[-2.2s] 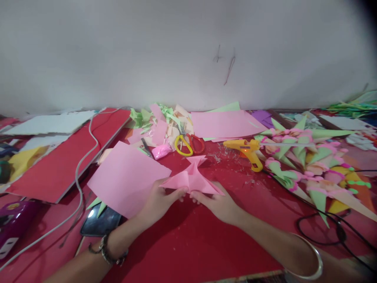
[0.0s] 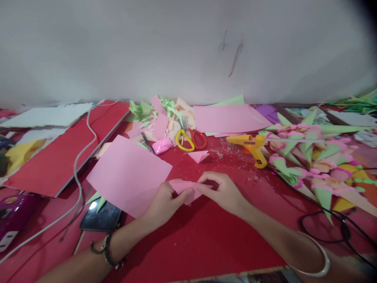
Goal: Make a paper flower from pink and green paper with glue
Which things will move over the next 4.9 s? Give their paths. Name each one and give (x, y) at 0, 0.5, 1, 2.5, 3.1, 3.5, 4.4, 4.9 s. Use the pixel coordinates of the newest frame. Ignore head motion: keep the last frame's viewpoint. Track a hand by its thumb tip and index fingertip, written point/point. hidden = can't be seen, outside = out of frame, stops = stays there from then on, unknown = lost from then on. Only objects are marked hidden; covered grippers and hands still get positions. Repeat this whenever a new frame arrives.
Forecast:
pink paper square folded into a petal: (188, 190) (193, 189) (196, 186) (193, 187) (193, 185) (192, 187) (191, 185) (182, 182)
thin wooden stick: hidden hidden hidden hidden hidden hidden (193, 95) outside
left hand: (191, 190)/(191, 203) (196, 193)/(188, 207) (194, 192)/(185, 209) (196, 194)/(181, 213) (196, 193)/(183, 212) (196, 195)/(183, 213) (192, 194)/(181, 211) (179, 187)/(178, 201)
right hand: (197, 185)/(199, 190) (199, 184)/(206, 194) (199, 181)/(205, 189) (179, 145)/(177, 141) (181, 130)/(181, 125) (180, 123)/(184, 121) (188, 97)/(191, 97) outside/(178, 20)

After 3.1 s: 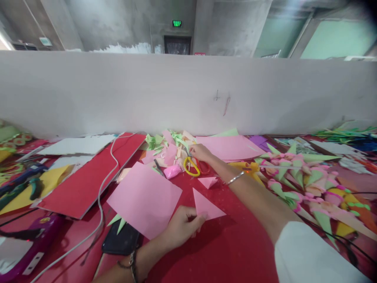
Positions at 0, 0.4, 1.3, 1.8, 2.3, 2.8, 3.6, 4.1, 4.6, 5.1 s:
pink paper square folded into a petal: (205, 206) (204, 208) (203, 206) (196, 202) (201, 202) (206, 212) (211, 212) (209, 209) (212, 214) (210, 205)
thin wooden stick: hidden hidden (198, 129) (202, 89) (217, 197) (223, 205) (226, 207) (239, 192) stops
left hand: (209, 213)/(198, 233) (209, 215)/(198, 235) (205, 214)/(195, 232) (194, 207)/(193, 221) (194, 208)/(193, 217) (197, 216)/(193, 228) (207, 211)/(205, 235) (206, 211)/(205, 231) (207, 211)/(204, 231) (204, 205)/(207, 225)
right hand: (190, 157)/(189, 153) (188, 151)/(190, 149) (194, 131)/(196, 130) (199, 89)/(193, 97) (211, 220)/(200, 198) (214, 217)/(203, 212) (208, 207)/(208, 199) (216, 194)/(212, 190) (209, 204)/(223, 215) (211, 211)/(208, 212)

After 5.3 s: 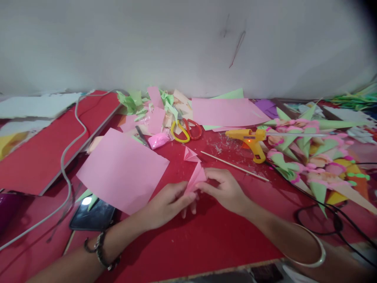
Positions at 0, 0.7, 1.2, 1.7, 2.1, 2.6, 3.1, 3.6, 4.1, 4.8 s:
pink paper square folded into a petal: (196, 179) (196, 179) (200, 179) (199, 181) (191, 184) (188, 177) (187, 174) (189, 175) (192, 176) (197, 184)
thin wooden stick: (235, 166) (235, 166) (235, 166) (235, 166) (234, 166) (208, 176) (206, 182) (204, 185) (203, 187) (207, 187)
left hand: (197, 191)/(196, 203) (196, 192)/(198, 205) (193, 189)/(195, 205) (191, 193)/(187, 212) (181, 189)/(172, 201) (180, 179)/(185, 192) (183, 183)/(191, 191) (189, 184)/(191, 192) (185, 182)/(187, 200) (188, 181)/(188, 203)
right hand: (194, 184)/(200, 193) (193, 186)/(191, 159) (200, 174)/(198, 190) (199, 178)/(202, 191) (221, 159)/(218, 158) (203, 175)/(198, 175) (196, 183)/(192, 188) (194, 186)/(195, 195) (194, 186)/(192, 190) (191, 188)/(186, 189)

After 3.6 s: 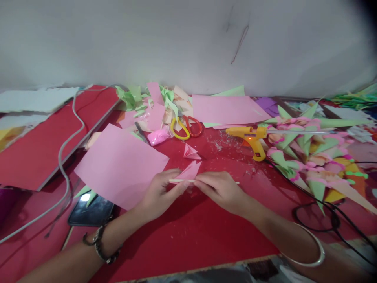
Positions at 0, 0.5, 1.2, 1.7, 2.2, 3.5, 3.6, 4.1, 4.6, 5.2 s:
pink paper square folded into a petal: (189, 172) (192, 173) (197, 181) (197, 186) (196, 185) (194, 186) (191, 185) (189, 188) (189, 185) (191, 183)
thin wooden stick: (204, 182) (203, 184) (207, 184) (208, 192) (207, 191) (216, 189) (222, 187) (212, 190) (223, 184) (226, 182)
left hand: (189, 181)/(191, 189) (185, 179)/(187, 197) (188, 178)/(188, 200) (193, 194)/(185, 207) (185, 179)/(183, 204) (187, 177)/(178, 199) (185, 174)/(179, 199) (189, 191)/(174, 192) (187, 176)/(179, 201) (187, 178)/(180, 203)
right hand: (194, 183)/(195, 192) (194, 182)/(192, 187) (191, 185)/(185, 186) (194, 194)/(189, 203) (190, 191)/(183, 196) (196, 189)/(187, 185) (199, 189)/(187, 181) (191, 190)/(186, 193) (196, 187)/(193, 185) (198, 187)/(197, 186)

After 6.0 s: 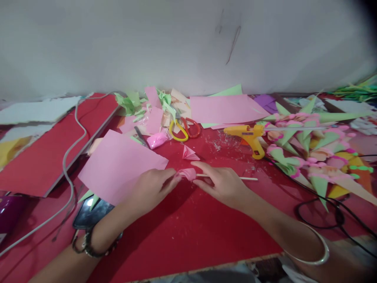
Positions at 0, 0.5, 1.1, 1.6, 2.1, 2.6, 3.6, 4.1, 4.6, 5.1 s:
pink paper square folded into a petal: (187, 174) (168, 166) (169, 161) (169, 157) (172, 164) stops
small folded pink paper triangle: (190, 153) (190, 153) (193, 156) (191, 162) (191, 162) (200, 165) (183, 178) (186, 180) (187, 180) (191, 173)
thin wooden stick: (221, 177) (229, 169) (228, 169) (226, 169) (219, 162) (225, 160) (204, 184) (197, 189) (197, 187) (201, 182)
left hand: (179, 178)/(171, 186) (163, 167)/(154, 173) (190, 152)/(192, 154) (165, 151)/(174, 152) (165, 163)/(165, 163) (179, 174)/(174, 173) (191, 185)/(195, 202) (191, 186)/(187, 211) (188, 183)/(186, 206) (179, 173)/(181, 196)
right hand: (195, 181)/(193, 164) (208, 162)/(205, 155) (208, 163)/(205, 156) (206, 163)/(202, 153) (197, 160)/(194, 156) (204, 158)/(207, 163) (188, 183)/(183, 157) (185, 189)/(178, 180) (184, 188)/(184, 188) (190, 181)/(191, 183)

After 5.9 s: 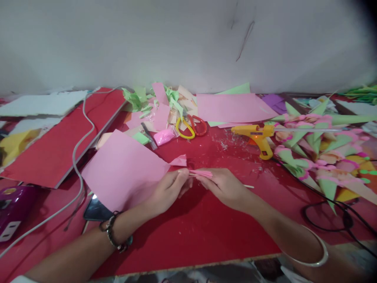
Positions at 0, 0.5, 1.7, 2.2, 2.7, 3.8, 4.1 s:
small folded pink paper triangle: (201, 174) (201, 182) (194, 186) (200, 185) (186, 181) (188, 190) (193, 199)
thin wooden stick: (217, 180) (211, 185) (228, 184) (213, 189) (235, 188) (218, 186) hidden
left hand: (190, 172)/(189, 190) (189, 174)/(187, 197) (185, 168)/(185, 195) (192, 194)/(176, 189) (185, 174)/(178, 202) (184, 195)/(176, 200) (176, 197)/(184, 192)
right hand: (198, 177)/(186, 176) (196, 185)/(188, 189) (199, 182)/(187, 173) (194, 190)/(205, 206) (198, 187)/(187, 179) (188, 193)/(191, 193) (191, 204)/(190, 212)

